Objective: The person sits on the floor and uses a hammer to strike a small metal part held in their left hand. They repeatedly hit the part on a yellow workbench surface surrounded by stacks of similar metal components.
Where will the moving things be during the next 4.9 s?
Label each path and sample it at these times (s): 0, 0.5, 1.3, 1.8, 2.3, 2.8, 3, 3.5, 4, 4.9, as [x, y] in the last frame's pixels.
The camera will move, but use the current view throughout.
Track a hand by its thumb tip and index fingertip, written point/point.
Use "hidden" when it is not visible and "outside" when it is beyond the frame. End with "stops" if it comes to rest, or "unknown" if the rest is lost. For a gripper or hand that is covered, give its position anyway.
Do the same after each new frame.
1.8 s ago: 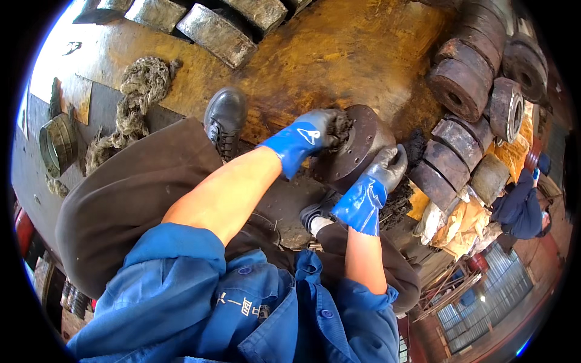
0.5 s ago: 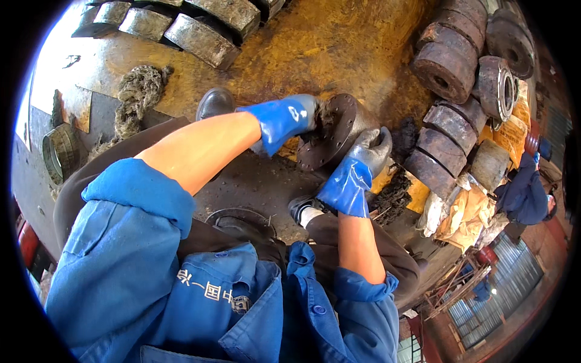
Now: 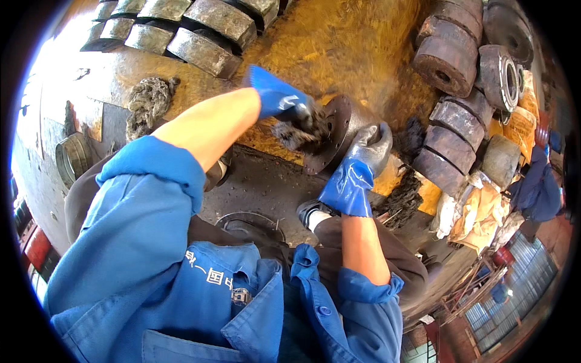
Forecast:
dirty grey rag wad: [302, 130] [309, 124] [317, 77] [306, 78] outside [136, 3] stops
smooth dark steel roller: [338, 133] [342, 134] [339, 125] [335, 121] [336, 119] [329, 124] [333, 127] [336, 133] [337, 126] [317, 114]
left hand: [299, 105]/[299, 105] [318, 133]/[320, 124] [337, 83]/[341, 74] [342, 104]/[346, 108] unknown
right hand: [372, 125]/[383, 125] [375, 128]/[387, 129] [359, 121]/[372, 119] [364, 116]/[374, 114] [359, 112]/[371, 111] [360, 111]/[370, 109] [366, 123]/[375, 119] [355, 151]/[363, 143] [357, 142]/[362, 139] [322, 134]/[321, 126]

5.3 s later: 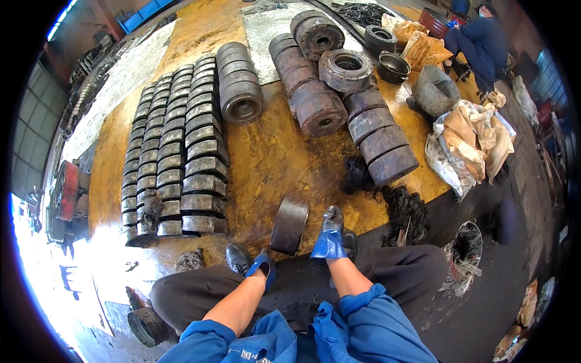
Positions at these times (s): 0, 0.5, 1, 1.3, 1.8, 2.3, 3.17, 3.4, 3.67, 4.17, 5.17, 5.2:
smooth dark steel roller: [290, 226] [294, 231] [290, 229] [292, 228] [297, 236] [299, 243] [255, 137] [248, 114] stops
left hand: [264, 248]/[273, 249] [296, 255]/[295, 245] [253, 230]/[259, 230] [241, 237]/[246, 234] [286, 231]/[286, 229] [288, 240]/[287, 239] [248, 159]/[244, 159] [246, 143]/[243, 143] [246, 143]/[242, 144] [246, 138]/[241, 140] [302, 138]/[319, 139] [303, 137]/[320, 136]
right hand: [321, 206]/[321, 204] [297, 198]/[299, 198] [318, 206]/[319, 207] [317, 233]/[316, 231] [321, 233]/[316, 230] [320, 231]/[314, 228] [282, 138]/[277, 138] [267, 117]/[267, 116] [262, 125]/[266, 121] [260, 127]/[265, 123] [388, 147]/[393, 132] [387, 146]/[393, 132]

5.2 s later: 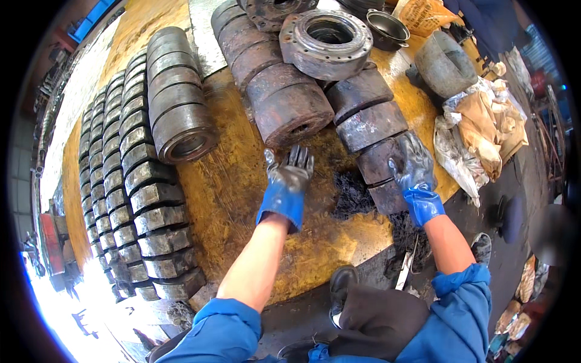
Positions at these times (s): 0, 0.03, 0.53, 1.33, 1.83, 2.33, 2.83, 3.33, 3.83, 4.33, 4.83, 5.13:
rusty steel roller: [294, 115] [294, 115] [298, 111] [304, 111] [304, 113] [298, 118] [255, 138] [216, 187] [199, 199] [194, 207] [214, 238] [227, 261]
left hand: [269, 154]/[294, 148] [270, 153]/[295, 145] [268, 120]/[287, 113] [294, 119]/[273, 82] [298, 127]/[272, 88] [288, 125]/[265, 88] [242, 171]/[211, 147] [207, 198]/[177, 169] [187, 209]/[168, 171] [185, 179]/[169, 165] [215, 254]/[202, 246] [245, 284]/[233, 278]

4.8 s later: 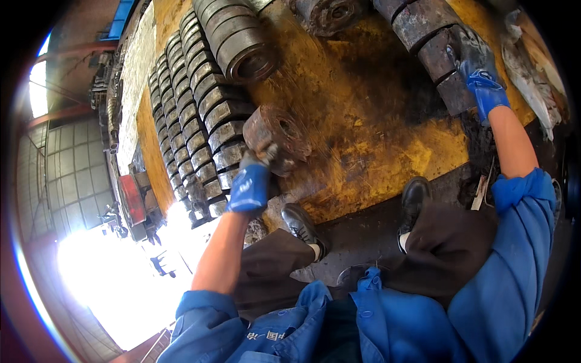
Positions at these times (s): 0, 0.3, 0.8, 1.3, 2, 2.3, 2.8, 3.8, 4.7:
rusty steel roller: [277, 138] [293, 165] [299, 152] [279, 142] [274, 146] [283, 140] [301, 142] [365, 130] [356, 138]
left hand: [278, 154]/[268, 151] [310, 188]/[301, 186] [310, 179]/[289, 180] [314, 150]/[282, 154] [302, 163]/[259, 159] [296, 159]/[257, 144] [295, 155]/[299, 121] [315, 124]/[312, 120] [305, 137]/[308, 133]
right hand: [454, 46]/[459, 27] [450, 42]/[452, 22] [362, 103]/[357, 105] [303, 154]/[301, 151] [282, 105]/[282, 99] [266, 123]/[264, 123] [329, 114]/[323, 111] [386, 102]/[374, 105] [377, 101]/[369, 106]

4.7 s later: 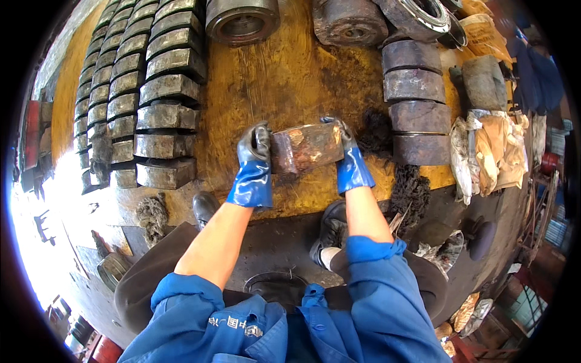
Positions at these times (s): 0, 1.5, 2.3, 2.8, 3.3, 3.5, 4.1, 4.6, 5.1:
rusty steel roller: [307, 148] [302, 162] [333, 166] [333, 157] [325, 161] [336, 163] [350, 162] [355, 159] [359, 161]
short steel hammer: hidden hidden [379, 256] [379, 256] [379, 256] [382, 256] [383, 263] [397, 278] [512, 288]
left hand: [262, 126]/[263, 123] [261, 136]/[264, 137] [317, 169]/[325, 134] [306, 152]/[317, 129] [291, 174]/[286, 137] [300, 179]/[299, 143] [319, 174]/[330, 143] [316, 185]/[320, 155] [280, 171]/[270, 143]
right hand: [338, 123]/[326, 123] [334, 145]/[326, 142] [434, 244]/[434, 238] [353, 279]/[354, 280] [358, 255]/[361, 255] [363, 256]/[366, 254] [379, 265]/[374, 266] [399, 278]/[391, 270] [504, 304]/[510, 282]

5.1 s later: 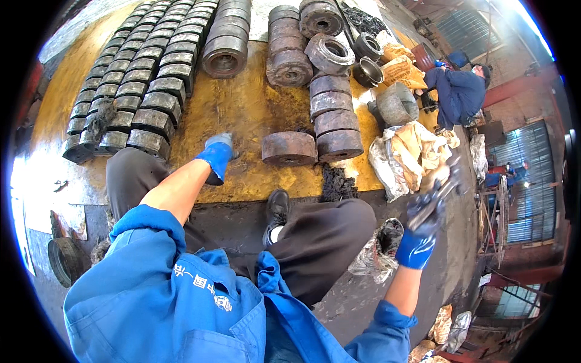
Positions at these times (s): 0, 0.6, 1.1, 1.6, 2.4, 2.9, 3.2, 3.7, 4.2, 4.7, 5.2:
rusty steel roller: [289, 149] [300, 149] [275, 144] [264, 149] [248, 146] [245, 148] [238, 148] [240, 149] [237, 149] [241, 147] [245, 146]
short steel hammer: [442, 189] [411, 150] [411, 136] [379, 113] [306, 115] [276, 146] [314, 111] [301, 113] [301, 130] [293, 125] [297, 122]
left hand: [233, 155]/[228, 136] [293, 157]/[301, 131] [311, 155]/[314, 138] [264, 154]/[267, 129] [240, 162]/[228, 128] [235, 160]/[225, 128] [226, 161]/[215, 131] [228, 161]/[216, 132] [226, 162]/[214, 132] [228, 158]/[218, 133] [231, 160]/[218, 132]
right hand: [441, 197]/[434, 182] [401, 145]/[392, 135] [376, 128]/[374, 123] [342, 117]/[346, 110] [292, 138]/[295, 133] [274, 159]/[277, 161] [291, 130]/[296, 124] [281, 136]/[283, 134] [285, 153]/[285, 150] [279, 141]/[283, 143] [281, 143]/[285, 136]

